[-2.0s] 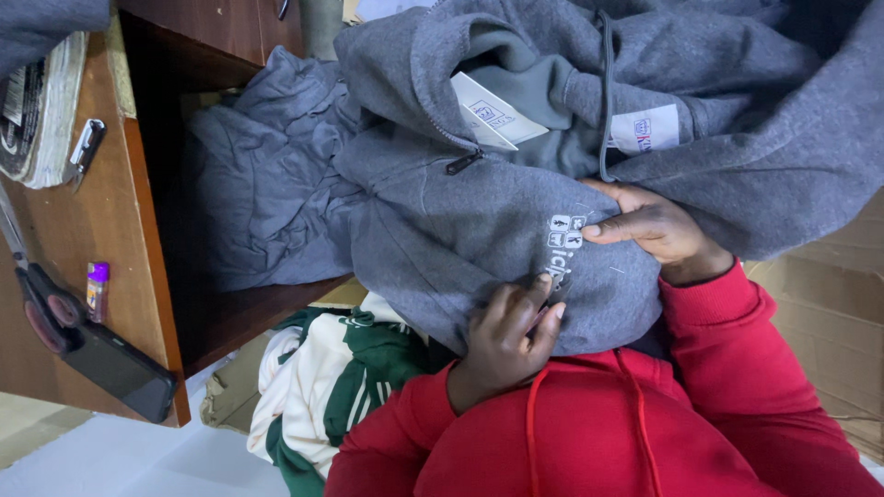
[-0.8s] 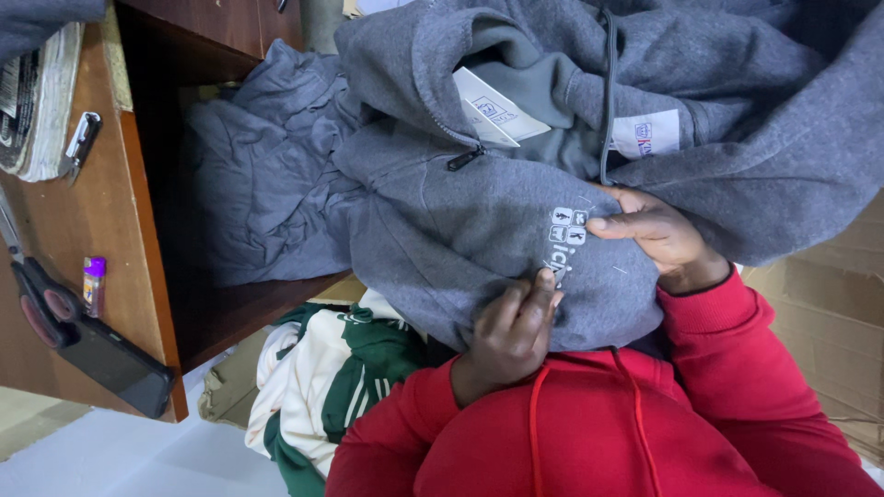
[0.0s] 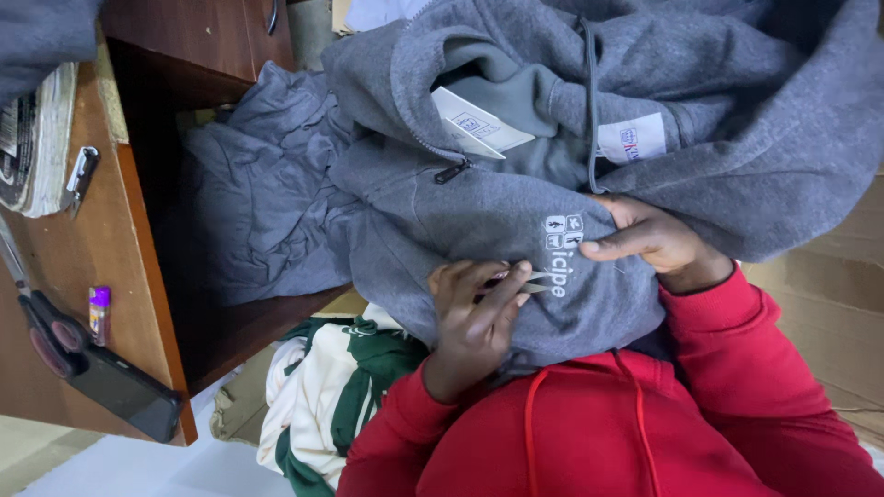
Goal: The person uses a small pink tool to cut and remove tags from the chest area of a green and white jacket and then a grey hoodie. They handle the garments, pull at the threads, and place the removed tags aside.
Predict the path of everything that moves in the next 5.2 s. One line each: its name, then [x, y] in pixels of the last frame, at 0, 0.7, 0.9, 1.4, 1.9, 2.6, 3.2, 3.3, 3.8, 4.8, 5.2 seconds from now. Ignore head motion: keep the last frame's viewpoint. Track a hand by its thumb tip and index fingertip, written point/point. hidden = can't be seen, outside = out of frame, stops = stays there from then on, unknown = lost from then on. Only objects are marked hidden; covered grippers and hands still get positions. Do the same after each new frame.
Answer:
pink thread snips: [522, 282] [521, 281] [525, 280] [536, 277] [528, 295] [535, 288] [535, 289] [536, 289] [527, 286] [537, 291] [544, 288]
right hand: [579, 265]/[543, 228] [581, 261]/[548, 227] [581, 259]/[547, 226] [579, 259]/[546, 220] [578, 252]/[549, 216] stops

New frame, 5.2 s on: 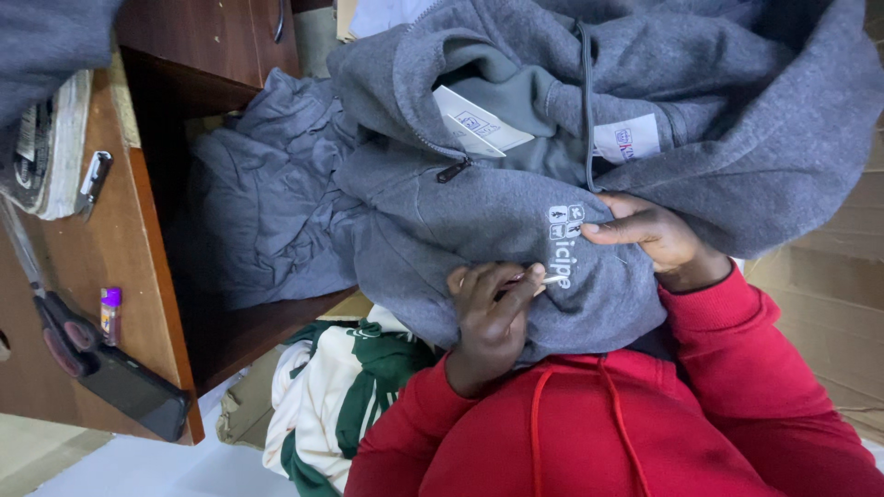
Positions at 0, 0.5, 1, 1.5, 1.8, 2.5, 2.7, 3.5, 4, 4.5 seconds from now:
pink thread snips: [547, 282] [392, 276] [272, 271] [176, 267] [168, 293] [137, 328] stops
purple lighter: [110, 315] [110, 315] [110, 315] [110, 315] [110, 315] [553, 219] [531, 227] [533, 251] [531, 253] [503, 257]
grey zip hoodie: [561, 177] [555, 162] [499, 145] [540, 149] [569, 147] [573, 144] [577, 150] [553, 163] [560, 159] [565, 150]
left hand: [533, 290]/[543, 278] [544, 366]/[551, 366] [573, 347]/[601, 329] [199, 264]/[168, 275] [134, 257]/[117, 271] [573, 250]/[575, 226] [540, 232]/[547, 243] [528, 236]/[546, 274] [521, 241]/[547, 267] [483, 231]/[530, 282]
right hand: [579, 245]/[556, 217] [599, 161]/[565, 169] [506, 124]/[485, 148] [565, 170]/[550, 152] [615, 166]/[595, 151] [617, 180]/[594, 166] [616, 176]/[593, 169] [612, 204]/[592, 202] [614, 193]/[592, 194] [621, 174]/[597, 175]

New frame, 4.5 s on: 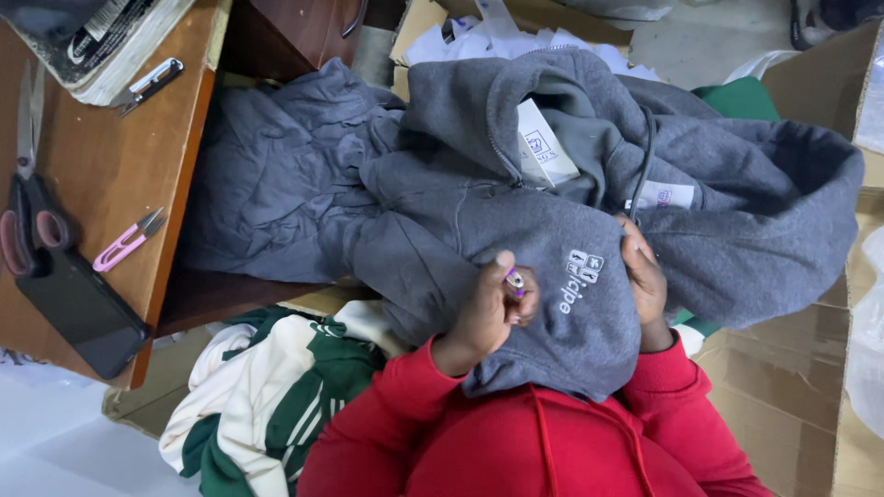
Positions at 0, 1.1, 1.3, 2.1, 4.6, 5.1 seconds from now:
purple lighter: [515, 286] hidden hidden hidden [111, 174] [101, 214]
left hand: [503, 258]/[530, 316] [551, 273]/[538, 313] [553, 277]/[540, 313] [546, 300]/[523, 322] [145, 192]/[79, 169] [202, 250]/[152, 231]
right hand: [629, 247]/[606, 243] [621, 263]/[594, 258] [624, 261]/[595, 258] [631, 246]/[605, 243] unknown

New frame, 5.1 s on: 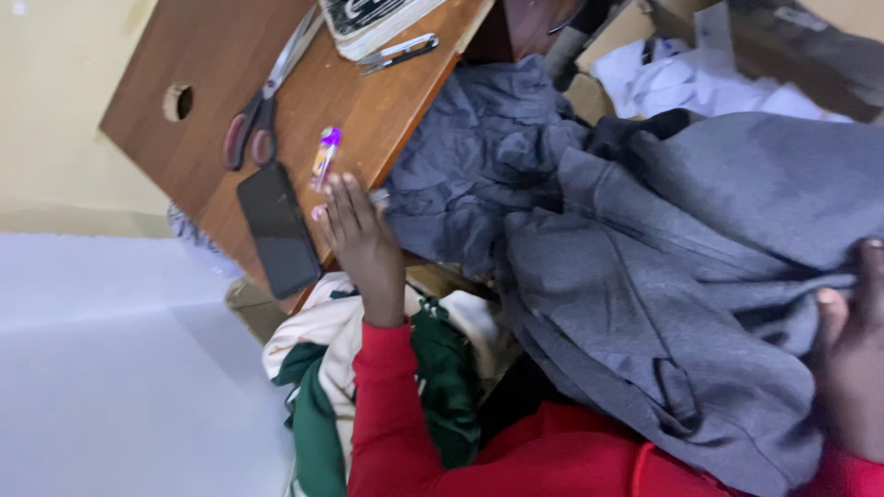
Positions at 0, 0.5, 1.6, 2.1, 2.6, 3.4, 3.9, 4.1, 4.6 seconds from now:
pink thread snips: [345, 207] [494, 173] hidden [469, 261] outside [644, 322] outside outside outside
grey zip hoodie: hidden [752, 266] outside stops
grey zip hoodie: hidden hidden [660, 308] [687, 306] [714, 304] [779, 346] [801, 324] [800, 318] [852, 344]
left hand: [382, 215]/[352, 186] [507, 173]/[496, 159] [677, 427]/[714, 406] [478, 260]/[471, 263] outside [638, 341]/[656, 343] outside outside [816, 421]/[857, 357]

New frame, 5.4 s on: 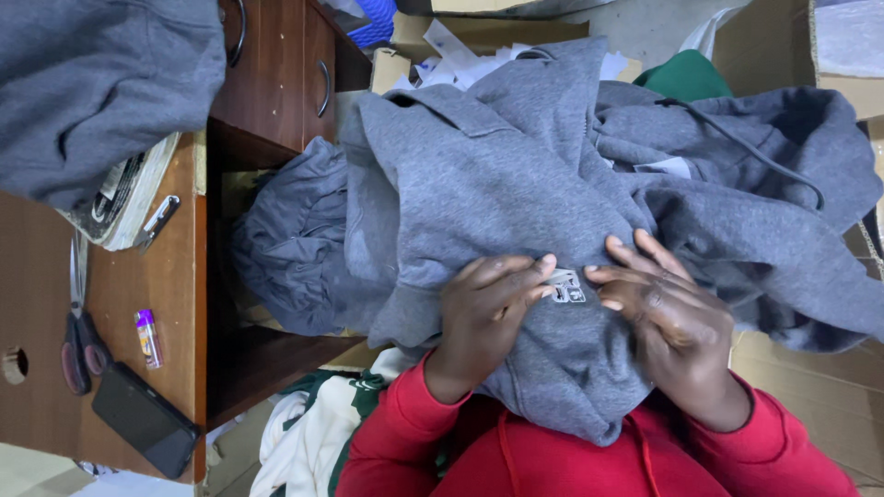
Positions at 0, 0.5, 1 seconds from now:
pink thread snips: [548, 284] [537, 305] [519, 290]
left hand: [551, 296]/[552, 268] [550, 320]/[549, 290] [521, 310]/[531, 293]
right hand: [625, 307]/[603, 312] [718, 281]/[702, 260] [629, 272]/[619, 235]

